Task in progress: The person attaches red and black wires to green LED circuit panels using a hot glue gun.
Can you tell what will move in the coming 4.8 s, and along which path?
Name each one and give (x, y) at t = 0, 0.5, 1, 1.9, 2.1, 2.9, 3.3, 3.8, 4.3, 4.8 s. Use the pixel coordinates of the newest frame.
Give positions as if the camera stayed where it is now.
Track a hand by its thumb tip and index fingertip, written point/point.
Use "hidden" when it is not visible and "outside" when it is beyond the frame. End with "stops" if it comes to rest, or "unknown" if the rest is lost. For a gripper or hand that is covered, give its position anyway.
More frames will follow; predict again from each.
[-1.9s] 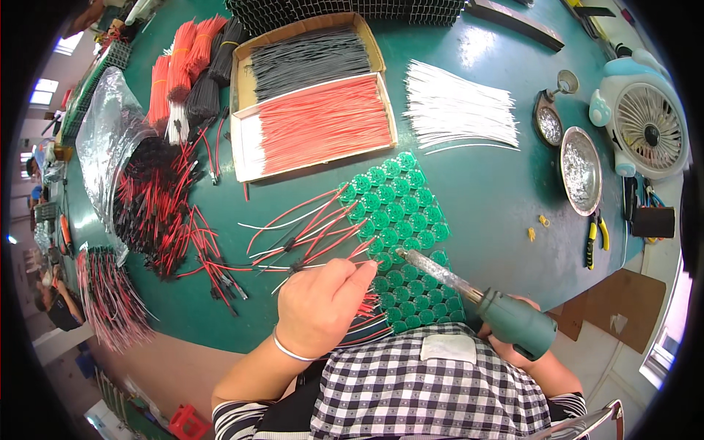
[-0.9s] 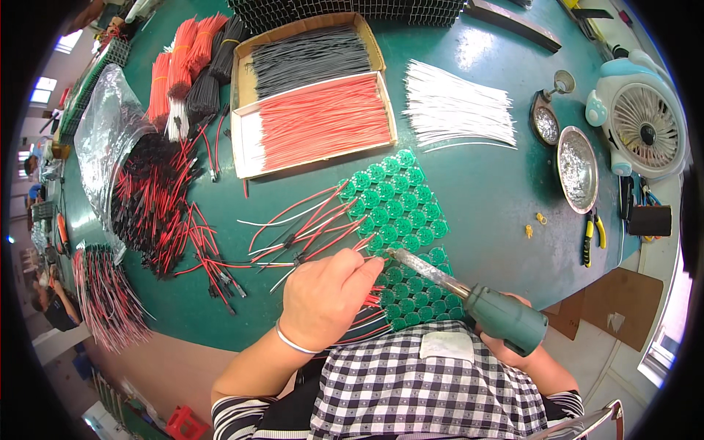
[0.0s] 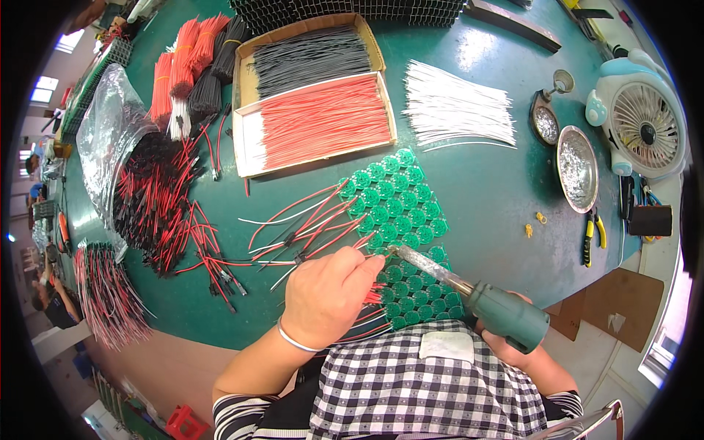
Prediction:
green soldering gun: (499, 310) (497, 308) (505, 305) (495, 302) (495, 302) (511, 303) (510, 305) (498, 313) (491, 318) (486, 317)
bunch of red and black wires: (372, 294) (372, 293) (371, 292) (372, 291) (373, 291) (297, 283) (369, 294) (363, 315) (368, 311) (369, 309)
left hand: (363, 278)/(377, 261) (364, 275)/(376, 260) (362, 275)/(373, 262) (357, 278)/(367, 268) (357, 277)/(368, 267) (287, 292)/(296, 272) (366, 288)/(366, 268) (356, 294)/(368, 277) stops
right hand: (482, 329)/(478, 323) (482, 329)/(477, 321) (479, 328)/(475, 316) (475, 326)/(468, 312) (476, 325)/(468, 312) (486, 330)/(478, 301) (488, 334)/(477, 298) (471, 336)/(468, 322) stops

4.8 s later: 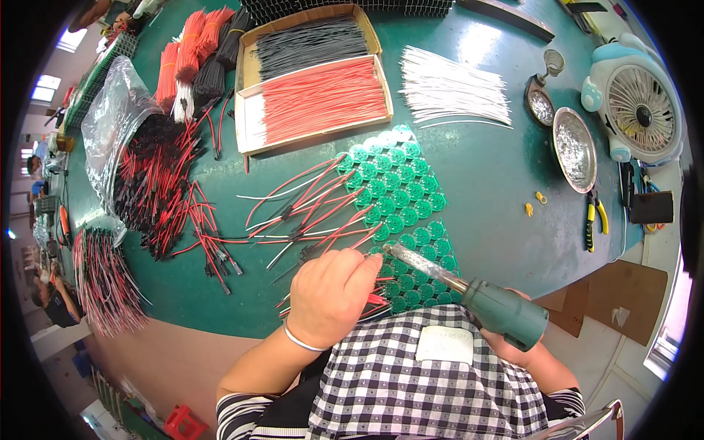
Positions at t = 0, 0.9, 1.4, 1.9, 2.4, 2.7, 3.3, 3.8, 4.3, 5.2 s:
green soldering gun: (496, 307) (501, 306) (494, 306) (496, 306) (525, 294) (610, 255) (524, 309) (498, 318) (493, 319) (505, 311)
bunch of red and black wires: (374, 296) (369, 295) (372, 292) (372, 292) (371, 291) (370, 292) (368, 323) (374, 311) (375, 310) (346, 327)
left hand: (364, 280)/(375, 259) (362, 275)/(371, 258) (363, 270)/(370, 256) (362, 270)/(371, 256) (363, 270)/(370, 256) (361, 270)/(368, 258) (358, 295)/(372, 279) (363, 289)/(375, 276) (360, 288)/(373, 276) (348, 304)/(358, 286)
right hand: (480, 325)/(473, 313) (480, 329)/(475, 315) (477, 331)/(470, 312) (475, 328)/(469, 309) (498, 317)/(497, 290) (588, 276)/(596, 254) (497, 327)/(491, 304) (480, 337)/(471, 324) (479, 336)/(467, 322) (481, 325)/(475, 314)

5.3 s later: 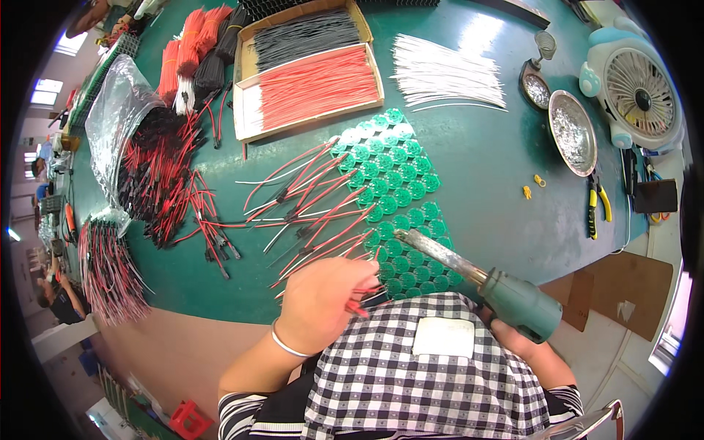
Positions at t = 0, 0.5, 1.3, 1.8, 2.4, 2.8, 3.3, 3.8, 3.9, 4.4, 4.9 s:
bunch of red and black wires: (356, 304) (376, 295) (376, 290) (374, 280) (380, 295) (379, 299) (382, 296) stops
left hand: (363, 282)/(370, 265) (371, 271)/(374, 263) (370, 271)/(374, 261) (370, 272)/(376, 260) (365, 284)/(375, 269) (367, 284)/(374, 273) (363, 284)/(376, 269) (366, 281)/(376, 267) (367, 279)/(375, 268) (371, 273)/(373, 272) (370, 273)/(374, 270)
right hand: (485, 315)/(480, 304) (484, 316)/(478, 305) (482, 321)/(475, 307) (500, 320)/(481, 289) (498, 327)/(483, 296) (490, 323)/(483, 304) (490, 322)/(478, 309) (489, 319)/(481, 306) (489, 319)/(482, 307) (485, 323)/(477, 309) (495, 324)/(480, 301)

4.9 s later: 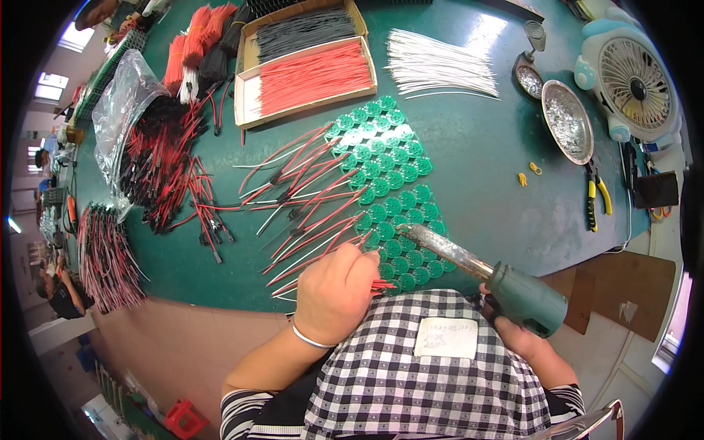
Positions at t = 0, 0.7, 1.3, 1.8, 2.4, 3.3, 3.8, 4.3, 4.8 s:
green soldering gun: (518, 291) (521, 288) (514, 301) (504, 306) (499, 303) (497, 304) (516, 297) (491, 231) (525, 269)
bunch of red and black wires: (378, 285) (340, 305) (377, 285) (381, 286) (381, 283) (379, 281) (380, 281) (375, 280) (379, 285)
left hand: (368, 266)/(371, 262) (335, 281)/(345, 262) (360, 283)/(373, 264) (358, 284)/(375, 268) (360, 282)/(373, 266) stops
right hand: (496, 322)/(481, 298) (501, 323)/(484, 287) (492, 329)/(486, 298) (487, 324)/(480, 308) (485, 323)/(477, 308) (488, 326)/(475, 307) (490, 320)/(480, 300) (475, 283)/(475, 196) (492, 312)/(488, 250)

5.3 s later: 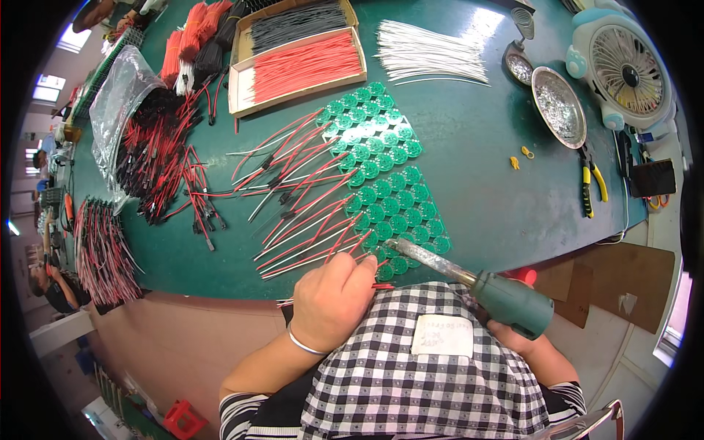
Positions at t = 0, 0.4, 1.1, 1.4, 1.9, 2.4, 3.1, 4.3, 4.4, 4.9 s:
green soldering gun: (504, 298) (498, 297) (497, 296) (521, 269) (456, 206) (463, 198) (466, 197) (514, 191) (516, 191) (519, 179)
bunch of red and black wires: (380, 286) (380, 284) (380, 284) (381, 283) (381, 282) (328, 277) (319, 264) (375, 272) (360, 268) (371, 197)
green circuit board panel: (397, 221) (397, 221) (397, 221) (397, 221) (390, 216) (395, 218) (394, 218) (414, 210) stops
left hand: (363, 273)/(370, 261) (364, 271)/(370, 260) (365, 271)/(373, 255) (367, 270)/(374, 254) (367, 271)/(375, 255) (323, 275)/(332, 246) (338, 277)/(338, 259) (365, 264)/(381, 235) (355, 251)/(369, 220) (372, 192)/(382, 164)
right hand: (484, 316)/(476, 302) (483, 328)/(472, 301) (480, 324)/(472, 301) (498, 309)/(485, 257) (447, 259)/(422, 202) (452, 250)/(433, 191) (458, 247)/(441, 186) (499, 228)/(504, 170) (497, 230)/(506, 173) (498, 214)/(505, 166)

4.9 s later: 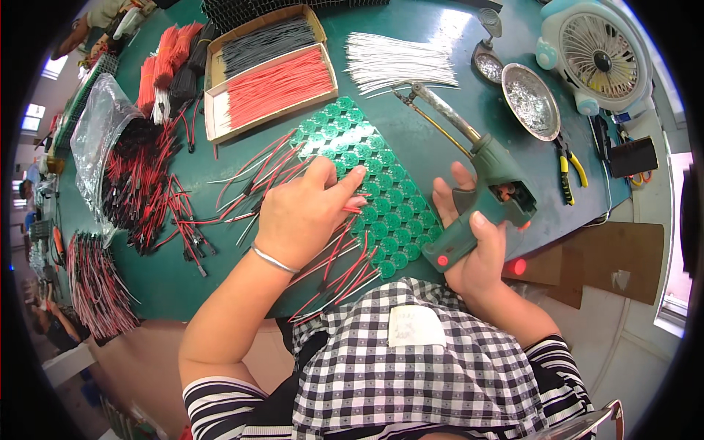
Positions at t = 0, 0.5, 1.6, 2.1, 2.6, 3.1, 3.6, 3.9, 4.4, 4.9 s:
green soldering gun: (495, 176) (466, 182) (489, 175) (504, 176) (502, 186) (501, 189) (500, 185) (510, 195) (506, 304) (494, 307)
bunch of red and black wires: (351, 208) (326, 220) (162, 231) (165, 179) (202, 201) (184, 167) hidden hidden hidden hidden
green circuit board panel: (396, 220) (373, 228) (370, 234) stops
green circuit board panel: (341, 141) (320, 149) (322, 155) stops
left hand: (352, 203)/(358, 175) (329, 213)/(332, 184) (163, 231)/(160, 210) (168, 162)/(166, 151) (203, 206)/(198, 180) (182, 171)/(178, 159) (175, 165)/(175, 143) (191, 188)/(198, 156) (344, 295)/(355, 283) (348, 292)/(360, 283)
right hand: (476, 213)/(480, 164) (451, 222)/(453, 165) (477, 212)/(463, 165) (493, 214)/(479, 171) (491, 234)/(477, 181) (487, 236)/(472, 187) (487, 233)/(474, 182) (495, 248)/(481, 194) (487, 327)/(479, 316) (476, 327)/(468, 312)

